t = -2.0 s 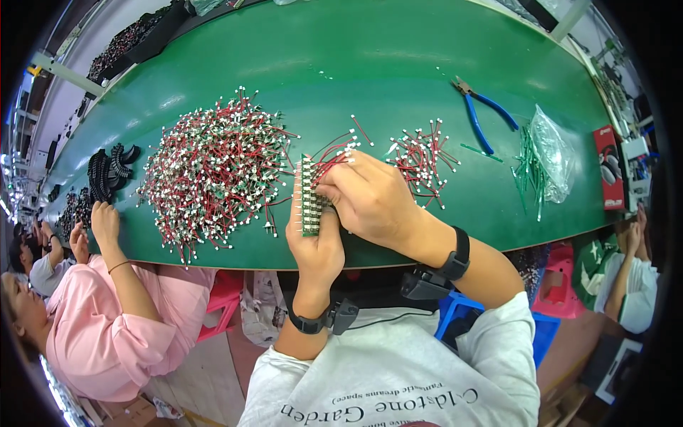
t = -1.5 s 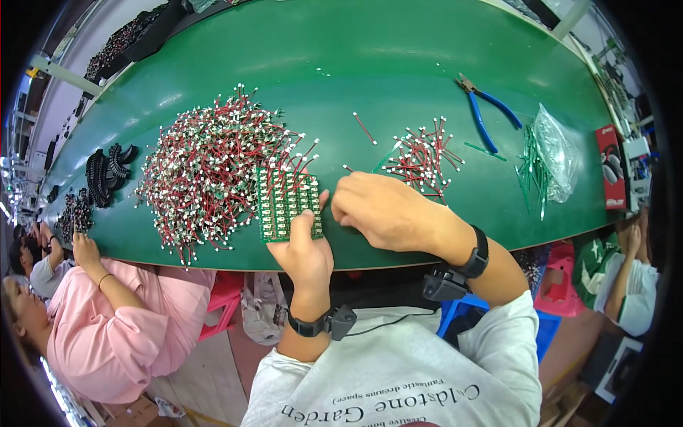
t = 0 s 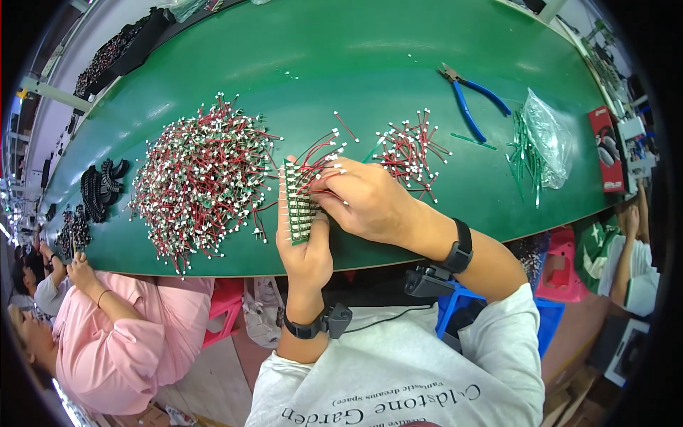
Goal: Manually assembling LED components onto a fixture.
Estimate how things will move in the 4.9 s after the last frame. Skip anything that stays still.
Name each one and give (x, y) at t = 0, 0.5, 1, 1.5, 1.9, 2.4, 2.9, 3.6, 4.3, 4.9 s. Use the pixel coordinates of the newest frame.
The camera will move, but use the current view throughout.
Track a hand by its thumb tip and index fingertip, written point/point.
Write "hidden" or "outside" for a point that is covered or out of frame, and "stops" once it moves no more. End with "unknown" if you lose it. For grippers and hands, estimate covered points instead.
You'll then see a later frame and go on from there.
green circuit board panel: (298, 202) (274, 210) (276, 209) (286, 204) (297, 203) (302, 201) (302, 202) (292, 204) (281, 205) (289, 204)
red wire with white connectors: (346, 126) (338, 117) (329, 128) (295, 210) (300, 203) (305, 200) (306, 200) hidden hidden hidden
red wire with white connectors: hidden hidden hidden hidden hidden hidden hidden hidden (361, 128) (300, 200)
left hand: (323, 210)/(307, 181) (299, 216)/(273, 182) (297, 215)/(271, 183) (309, 204)/(256, 175) (318, 204)/(269, 172) (319, 203)/(275, 170) (320, 202)/(277, 166) (309, 216)/(263, 174) (303, 218)/(244, 178) (310, 205)/(259, 172)
right hand: (319, 199)/(320, 190) (337, 131)/(346, 125) (341, 136)/(328, 125) (309, 214)/(304, 210) (312, 204)/(306, 197) (316, 205)/(313, 201) (320, 203)/(318, 200) (330, 178)/(337, 168) (366, 125)/(369, 125) (309, 205)/(305, 197)

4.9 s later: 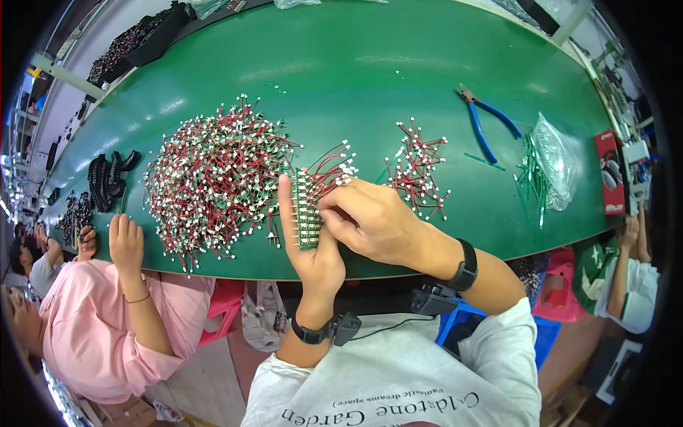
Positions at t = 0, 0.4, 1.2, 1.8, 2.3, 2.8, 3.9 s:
red wire with white connectors: hidden hidden hidden (388, 138) (359, 176) (332, 253) (332, 198)
left hand: (328, 212)/(280, 176) (332, 211)/(286, 177) (321, 223)/(287, 183) (320, 224)/(290, 184) (322, 223)/(281, 182) (319, 222)/(286, 186) (335, 216)/(309, 188)
right hand: (328, 213)/(326, 205) (329, 217)/(328, 208) (365, 164)/(374, 157) (392, 129)/(383, 126) (362, 177)/(362, 177) (343, 249)/(338, 244) (339, 215)/(337, 205)

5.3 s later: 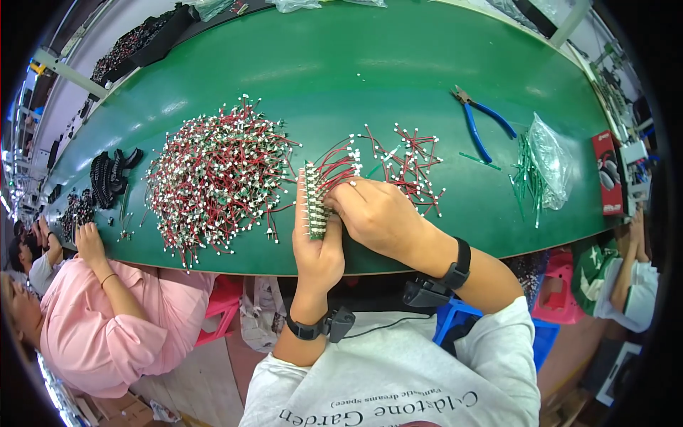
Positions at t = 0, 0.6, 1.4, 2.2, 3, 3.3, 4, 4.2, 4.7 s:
green circuit board panel: (315, 201) (292, 203) (306, 201) (313, 200) (291, 203) (294, 202) (296, 200) (293, 202) (300, 201)
red wire with white connectors: hidden hidden hidden (385, 168) (385, 168) (350, 135) (355, 142) (349, 154) (310, 215)
left hand: (334, 217)/(302, 174) (315, 213)/(296, 185) (334, 210)/(278, 176) (339, 209)/(292, 171) (314, 215)/(260, 180) (317, 216)/(263, 178) (317, 214)/(261, 178) (314, 216)/(259, 180) (325, 208)/(276, 176)
right hand: (337, 206)/(344, 202) (380, 148)/(386, 141) (326, 218)/(322, 211) (329, 207)/(331, 201) (361, 142)/(367, 128) (358, 140)/(361, 134) (364, 145)/(355, 147) (357, 160)/(351, 160) (316, 217)/(318, 212)

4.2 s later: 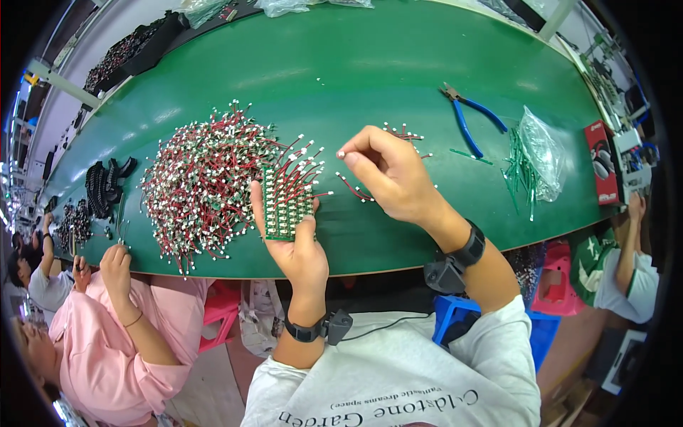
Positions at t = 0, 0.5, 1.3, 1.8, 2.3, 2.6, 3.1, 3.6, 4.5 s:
green circuit board panel: (288, 204) (295, 203) (303, 204) (303, 203) (305, 204) (307, 207) (294, 205) stops
red wire with white connectors: (343, 155) (306, 215) (313, 210) (312, 213) (312, 213) (314, 213) hidden hidden hidden
left hand: (310, 217)/(255, 183) (320, 209)/(271, 178) (322, 211)/(285, 181) (323, 212)/(286, 182) (323, 213)/(284, 182) (319, 218)/(291, 186) (313, 216)/(264, 179) (311, 218)/(261, 179) (309, 219)/(258, 181)
right hand: (351, 160)/(345, 160) (312, 217)/(314, 212) (324, 215)/(321, 208) (323, 219)/(320, 211) (324, 216)/(324, 209) (321, 218)/(328, 213) (527, 367)/(430, 340) (535, 403)/(478, 384) (510, 426)/(498, 404)

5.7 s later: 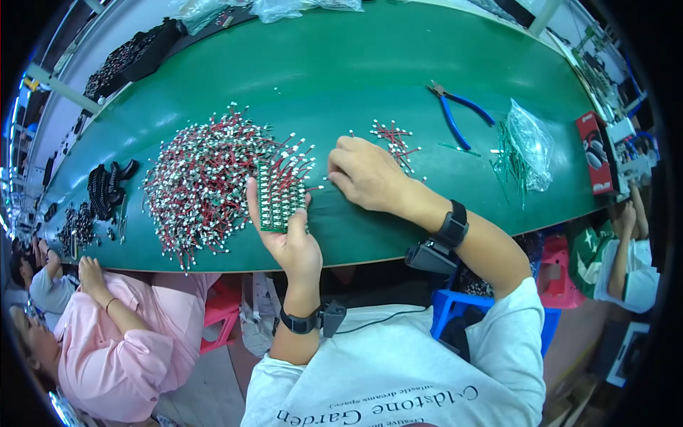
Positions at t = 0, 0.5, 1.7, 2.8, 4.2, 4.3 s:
green circuit board panel: (282, 197) (286, 196) (302, 197) (303, 196) (273, 204) (272, 205)
red wire with white connectors: (328, 178) (306, 205) (313, 206) (312, 205) hidden hidden
left hand: (301, 211)/(250, 180) (307, 205)/(258, 178) (323, 206)/(288, 180) (323, 203)/(287, 179) (298, 208)/(247, 185) (296, 210)/(242, 188)
right hand: (333, 173)/(336, 166) (328, 212)/(321, 203) (325, 213)/(323, 204) (320, 212)/(321, 206) (337, 176)/(336, 165) (341, 171)/(339, 160)

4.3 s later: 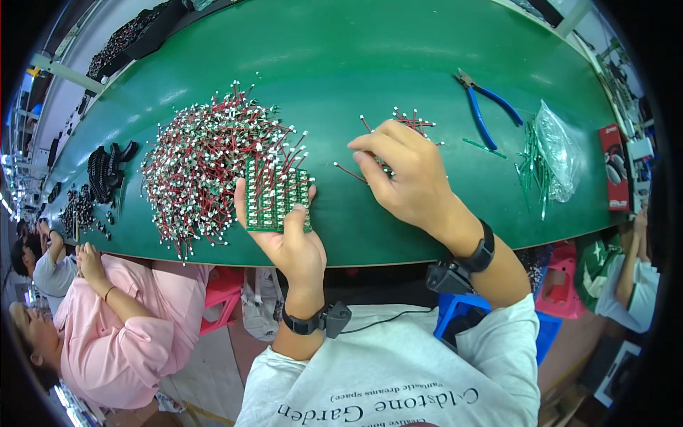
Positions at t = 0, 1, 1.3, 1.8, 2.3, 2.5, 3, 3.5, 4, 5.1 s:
green circuit board panel: (277, 197) (299, 189) (310, 189) (311, 189) (312, 189) (312, 188) (308, 190) (311, 189) (313, 193) (288, 198)
red wire with white connectors: (350, 173) (315, 224) (320, 215) (323, 216) (320, 218) (319, 217) (315, 218) (317, 217) (321, 220) hidden
left hand: (303, 203)/(245, 176) (326, 200)/(278, 169) (336, 199)/(292, 169) unknown
right hand: (356, 164)/(355, 152) (328, 226)/(322, 219) (331, 216)/(327, 212) (334, 213)/(332, 212) (331, 218)/(333, 216) (329, 217)/(331, 218) (324, 217)/(329, 218) (329, 219)/(328, 213) (329, 220)/(332, 215) (360, 154)/(357, 147)

